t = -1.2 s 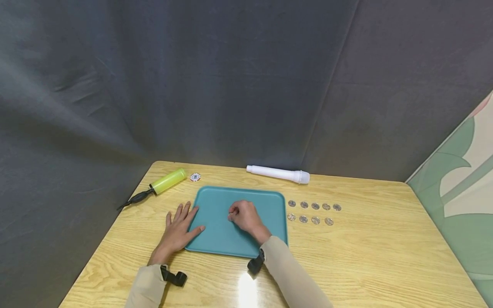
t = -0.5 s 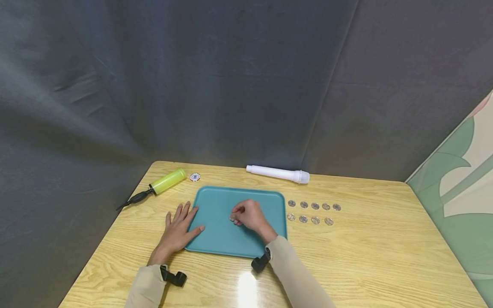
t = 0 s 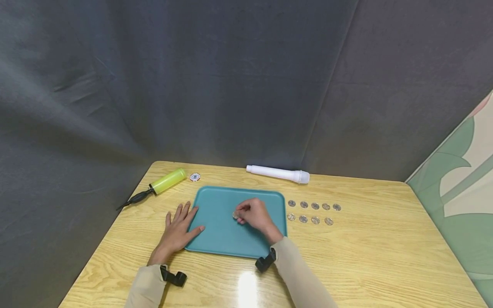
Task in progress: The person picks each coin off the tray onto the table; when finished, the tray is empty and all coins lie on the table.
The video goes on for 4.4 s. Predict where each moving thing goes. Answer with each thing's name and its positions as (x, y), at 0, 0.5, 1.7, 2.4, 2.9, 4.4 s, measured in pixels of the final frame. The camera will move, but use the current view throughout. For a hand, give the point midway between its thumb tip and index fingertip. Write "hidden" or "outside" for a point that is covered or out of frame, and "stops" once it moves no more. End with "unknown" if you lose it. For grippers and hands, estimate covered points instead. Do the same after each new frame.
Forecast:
silver coin: (235, 216) (243, 213) (264, 211) (279, 212) (295, 214) (339, 221)
right hand: (240, 212) (248, 211) (270, 209) (287, 209) (302, 211) (348, 219)

